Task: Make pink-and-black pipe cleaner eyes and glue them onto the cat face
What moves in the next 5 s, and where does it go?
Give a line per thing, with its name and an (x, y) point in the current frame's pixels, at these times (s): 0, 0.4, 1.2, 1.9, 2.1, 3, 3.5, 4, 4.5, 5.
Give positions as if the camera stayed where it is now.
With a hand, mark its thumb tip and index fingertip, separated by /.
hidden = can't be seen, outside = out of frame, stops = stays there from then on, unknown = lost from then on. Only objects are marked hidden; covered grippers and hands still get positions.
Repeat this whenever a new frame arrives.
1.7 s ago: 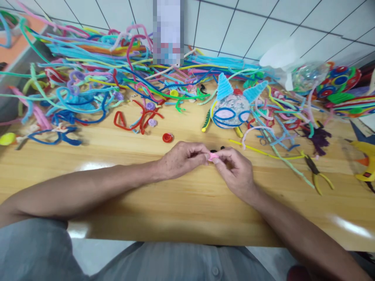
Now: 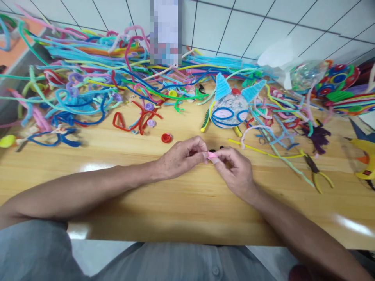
pink pipe cleaner coil: (212, 155) (212, 156) (212, 156) (211, 151) (210, 147) (213, 151) stops
left hand: (211, 154)/(206, 158) (211, 155)/(207, 158) (209, 157)/(211, 161) (208, 150)/(207, 157) (206, 146)/(205, 152) (209, 151)/(209, 158) (208, 154)/(208, 162) stops
right hand: (212, 158)/(212, 159) (212, 158)/(212, 159) (213, 158)/(212, 159) (216, 156)/(214, 153) (214, 156)/(214, 156) (212, 155)/(218, 149) (213, 155)/(219, 149) (213, 157)/(216, 151) stops

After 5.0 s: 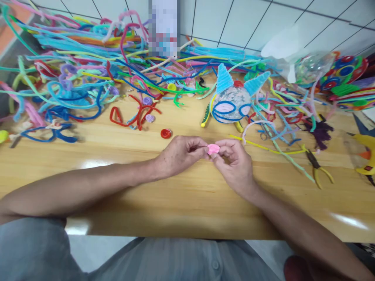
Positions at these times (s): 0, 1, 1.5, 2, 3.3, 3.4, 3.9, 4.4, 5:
pink pipe cleaner coil: (213, 149) (212, 150) (212, 148) (218, 151) (223, 148) (223, 149) (222, 151) stops
left hand: (206, 150)/(210, 156) (204, 152)/(206, 156) (206, 150)/(207, 156) (209, 153)/(213, 153) (214, 150)/(218, 151) (213, 151)/(216, 152) (213, 153)/(212, 155) stops
right hand: (211, 154)/(215, 145) (209, 153)/(214, 148) (211, 153)/(214, 157) (217, 153)/(219, 159) (225, 150)/(224, 148) (224, 150)/(223, 149) (222, 151)/(220, 153) stops

